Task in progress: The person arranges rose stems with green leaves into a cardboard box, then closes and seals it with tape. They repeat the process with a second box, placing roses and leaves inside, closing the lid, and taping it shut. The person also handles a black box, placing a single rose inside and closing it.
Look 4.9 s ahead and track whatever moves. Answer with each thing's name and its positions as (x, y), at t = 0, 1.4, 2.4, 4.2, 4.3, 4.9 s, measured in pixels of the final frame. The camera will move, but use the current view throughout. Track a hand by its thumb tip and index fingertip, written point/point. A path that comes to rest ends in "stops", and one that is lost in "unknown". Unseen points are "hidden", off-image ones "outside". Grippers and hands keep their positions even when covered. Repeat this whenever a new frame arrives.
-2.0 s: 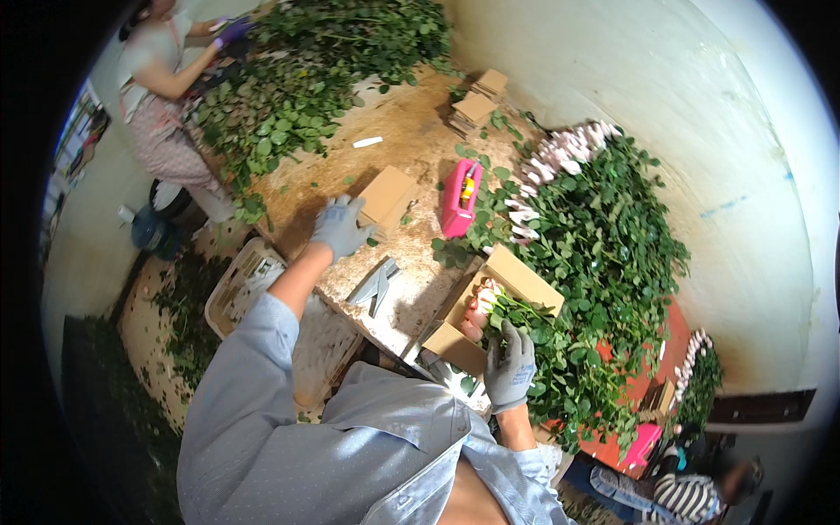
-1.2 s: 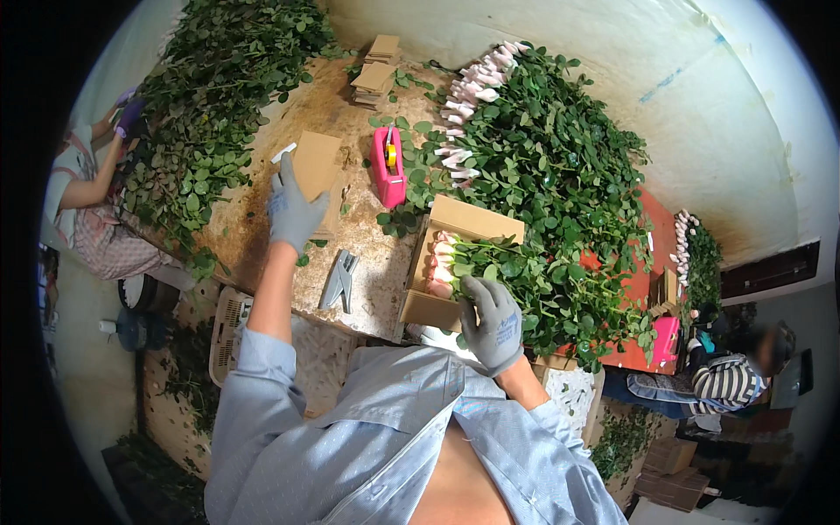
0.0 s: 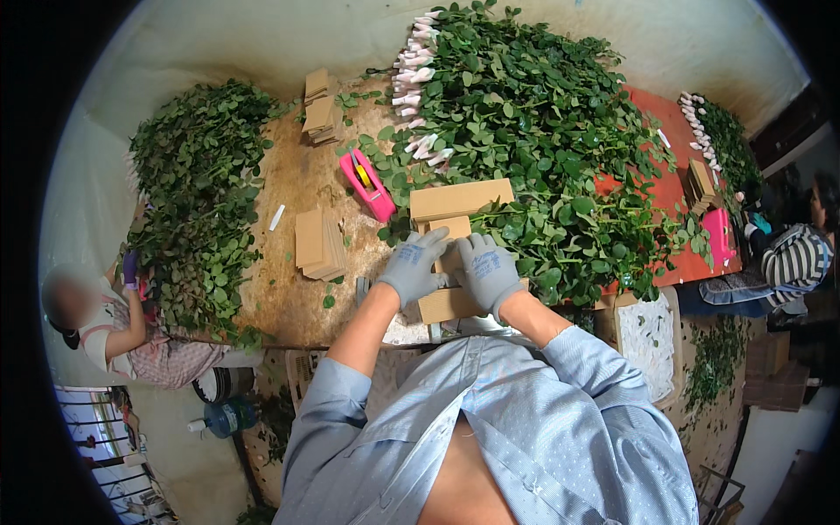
cardboard-wrapped bunch of roses: (459, 249) (460, 241) (468, 234) (461, 263) (460, 261) (466, 253)
left hand: (443, 277)/(444, 245) (447, 281)/(454, 245) (465, 303)/(466, 278) (476, 305)/(478, 292) (476, 304)/(477, 291) (400, 292)/(396, 286)
right hand: (461, 269)/(465, 244) (492, 293)/(492, 286) (470, 230)/(481, 218) (491, 266)/(499, 257) (488, 266)/(498, 258) (448, 260)/(464, 256)

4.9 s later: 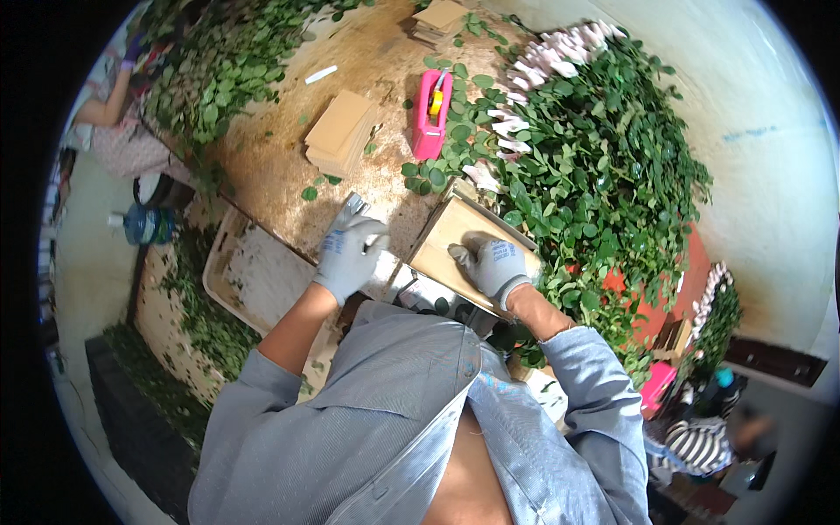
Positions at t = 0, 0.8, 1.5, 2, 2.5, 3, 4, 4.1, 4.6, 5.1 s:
gray metal stapler: (350, 214) (349, 233) (376, 222) (397, 230) (410, 237) (426, 196) (427, 221) (413, 243) (405, 275) (391, 264)
left hand: (387, 243)/(386, 233) (353, 258)/(356, 241) (365, 245)/(371, 232) (391, 243)/(394, 225) (394, 249)/(396, 229) (407, 173)/(414, 169) (413, 206)/(413, 200) (397, 223)/(396, 216) (388, 259)/(388, 250) (383, 252)/(387, 248)
right hand: (454, 247)/(467, 252) (456, 254)/(469, 254) (456, 257)/(467, 258) (449, 248)/(467, 256) (461, 241)/(467, 247) (461, 263)/(479, 260) (468, 263)/(479, 266) (468, 262)/(479, 266) (467, 260)/(477, 265) (457, 256)/(468, 256)

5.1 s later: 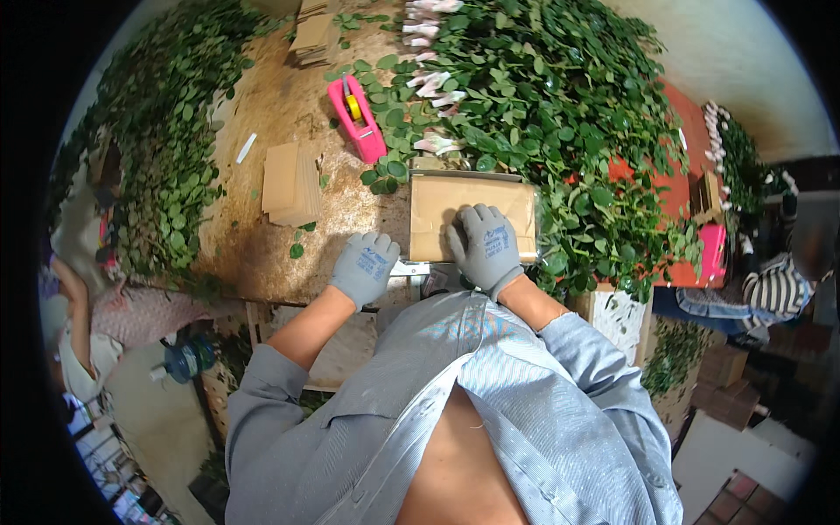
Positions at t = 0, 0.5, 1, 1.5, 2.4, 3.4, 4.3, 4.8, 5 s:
cardboard-wrapped bunch of roses: (472, 220) (478, 222) (494, 213) (472, 222) stops
gray metal stapler: (404, 269) (396, 250) (479, 192) (568, 234) (546, 244) (406, 217) (342, 254) stops
left hand: (387, 263)/(389, 257) (398, 260)/(391, 252) (453, 229)/(440, 186) (457, 270)/(473, 226) (466, 266)/(476, 224) (414, 219)/(421, 214) (336, 250)/(329, 242) (349, 255)/(331, 233) (365, 273)/(342, 240)
right hand: (452, 230)/(462, 224) (447, 238)/(456, 211) (451, 239)/(458, 189) (554, 265)/(559, 234) (565, 275)/(564, 255) (451, 250)/(469, 195) (541, 203)/(538, 175) (548, 236)/(547, 213) (545, 235)/(548, 210)

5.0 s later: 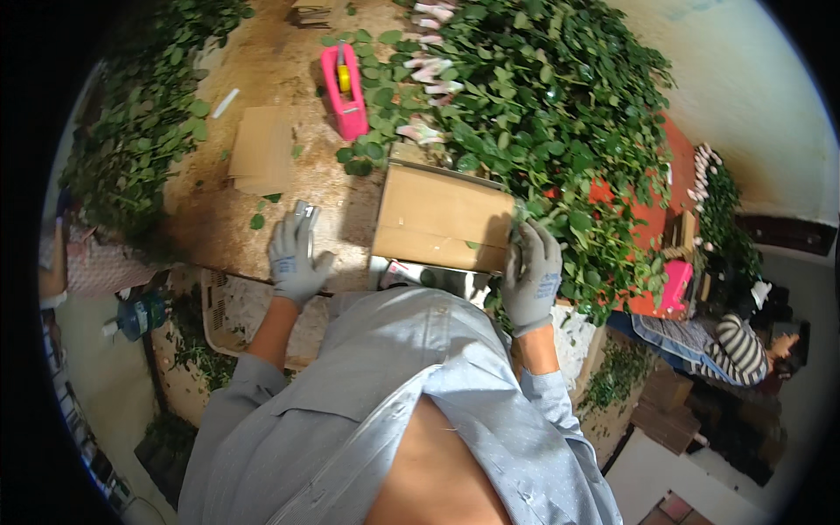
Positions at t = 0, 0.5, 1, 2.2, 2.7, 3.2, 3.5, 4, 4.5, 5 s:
gray metal stapler: (306, 228) (292, 228) (283, 233) stops
strip of clear tape: hidden hidden hidden hidden (368, 147) (376, 147) (376, 149) (418, 184) (445, 234) hidden
left hand: (325, 253)/(307, 216) (305, 253)/(294, 222) (245, 221)/(229, 209) (244, 206)/(237, 197) (359, 120)/(368, 131) (368, 117)/(373, 126) (366, 127)/(365, 136) (385, 134)/(383, 138) (401, 184)/(399, 148) (367, 184)/(361, 158)
right hand: (517, 249)/(525, 225) (483, 236)/(487, 216) (488, 240)/(488, 219) (397, 136)/(396, 144) (377, 164)/(394, 179) (371, 177)/(386, 183) (370, 183)/(383, 184) (454, 211)/(459, 226) (487, 254)/(496, 256) (453, 239)/(466, 195)

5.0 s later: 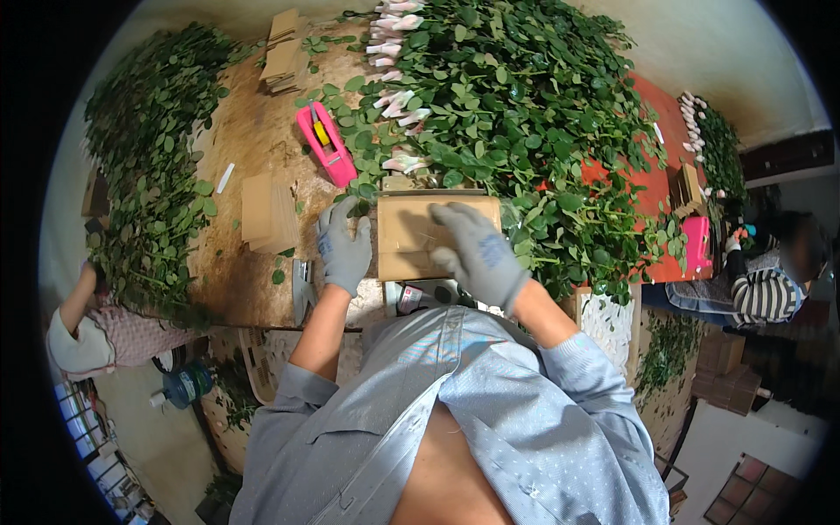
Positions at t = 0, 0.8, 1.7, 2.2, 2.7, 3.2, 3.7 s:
strip of clear tape: hidden hidden (362, 195) (373, 205) (395, 201) (494, 204) (489, 239)
left hand: (363, 223)/(351, 201) (339, 214)/(328, 200) (340, 171)/(352, 176) (353, 164)/(357, 172) (370, 156)/(368, 163) (478, 183)/(468, 182) (474, 184)/(462, 170)
right hand: (444, 251)/(445, 209) (428, 186)/(423, 167) (392, 219)/(401, 225) (386, 235)/(394, 238) (421, 228)/(431, 246) (536, 214)/(523, 244) (519, 277)/(508, 301)

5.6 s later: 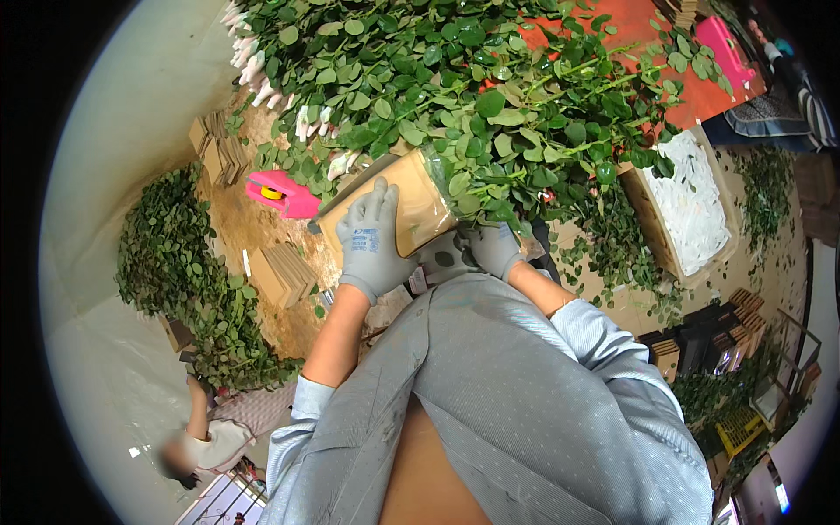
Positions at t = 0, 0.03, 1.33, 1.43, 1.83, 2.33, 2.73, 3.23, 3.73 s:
cardboard-wrapped bunch of roses: (390, 210) (389, 208) (395, 202) (390, 205) (326, 222) (635, 363) (671, 383) (677, 383) (660, 357)
left hand: (415, 252)/(392, 187) (415, 252)/(393, 187) (374, 240)/(369, 217) (366, 241)/(363, 216) (289, 297)/(282, 254) (534, 411)/(579, 315) (668, 401)/(691, 365) (684, 381)/(701, 347) (668, 343)/(690, 312)
right hand: (467, 236)/(467, 235) (469, 235)/(469, 233) (492, 162)/(474, 158) (478, 156)/(462, 158) (437, 167)/(435, 183) (708, 326)/(709, 305) (668, 360)/(662, 342) (667, 368)/(671, 344) (646, 351)/(654, 328)

